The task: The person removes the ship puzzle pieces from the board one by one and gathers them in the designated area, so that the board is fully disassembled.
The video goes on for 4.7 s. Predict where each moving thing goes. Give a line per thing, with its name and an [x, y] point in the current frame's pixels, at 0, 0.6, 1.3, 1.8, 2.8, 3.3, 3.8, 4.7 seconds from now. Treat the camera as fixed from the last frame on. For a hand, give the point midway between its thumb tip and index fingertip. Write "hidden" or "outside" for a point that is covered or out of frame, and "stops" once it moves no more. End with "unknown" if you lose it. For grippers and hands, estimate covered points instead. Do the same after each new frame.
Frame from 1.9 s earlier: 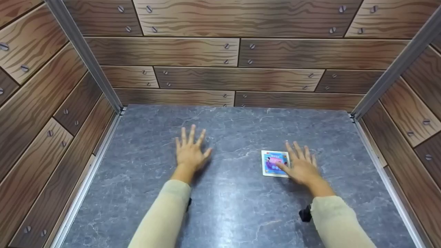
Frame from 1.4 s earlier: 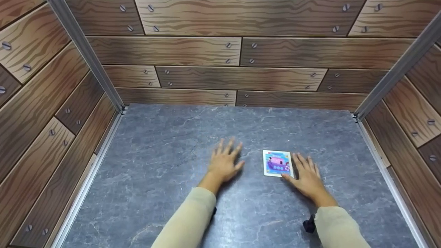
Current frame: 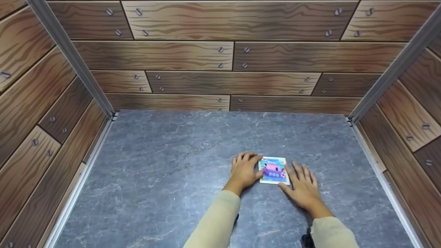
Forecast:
blue and white corner puzzle piece: [265, 163] [265, 162] [264, 162] [263, 162] [259, 160] [239, 158] [210, 156] [202, 158]
left hand: [268, 165] [269, 165] [268, 163] [270, 164] [265, 162] [246, 160] [217, 156] [209, 161]

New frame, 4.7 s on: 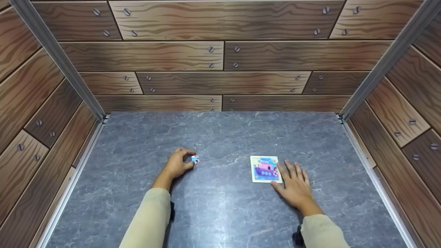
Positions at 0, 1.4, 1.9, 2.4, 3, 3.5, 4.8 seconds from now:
left hand: [202, 161] [205, 155] [247, 156] [267, 162] stops

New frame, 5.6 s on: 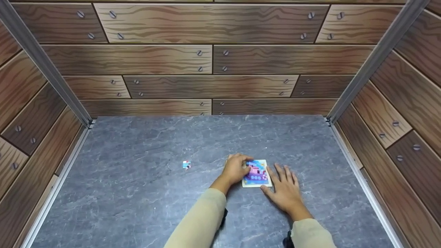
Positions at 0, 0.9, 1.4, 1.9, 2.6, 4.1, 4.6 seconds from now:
blue and pink edge puzzle piece: [252, 165] [253, 164] [252, 164] [252, 165] [250, 160] [204, 163] [204, 163]
left hand: [257, 165] [260, 168] [260, 167] [258, 168] [257, 163] [213, 165] [211, 166]

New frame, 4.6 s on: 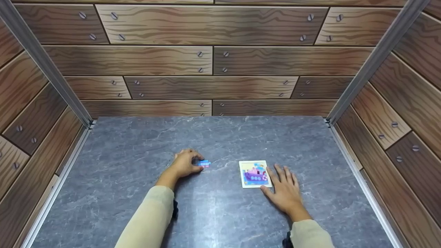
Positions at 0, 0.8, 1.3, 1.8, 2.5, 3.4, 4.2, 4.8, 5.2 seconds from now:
left hand: [210, 166] [210, 166] [231, 159] [256, 166] [262, 169] [261, 168] [262, 169] [260, 169] [259, 168]

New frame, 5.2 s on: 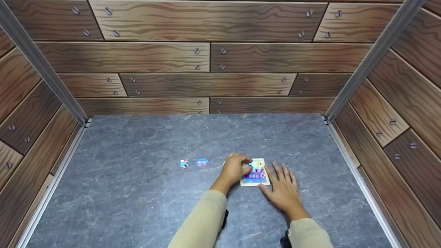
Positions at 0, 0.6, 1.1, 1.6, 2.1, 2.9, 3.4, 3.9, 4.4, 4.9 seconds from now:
light blue corner puzzle piece: [253, 165] [252, 167] [252, 164] [238, 154] [221, 157] [220, 162] stops
left hand: [257, 166] [258, 169] [256, 165] [243, 156] [227, 158] [227, 162] [229, 155] [249, 170] [253, 173] [253, 175]

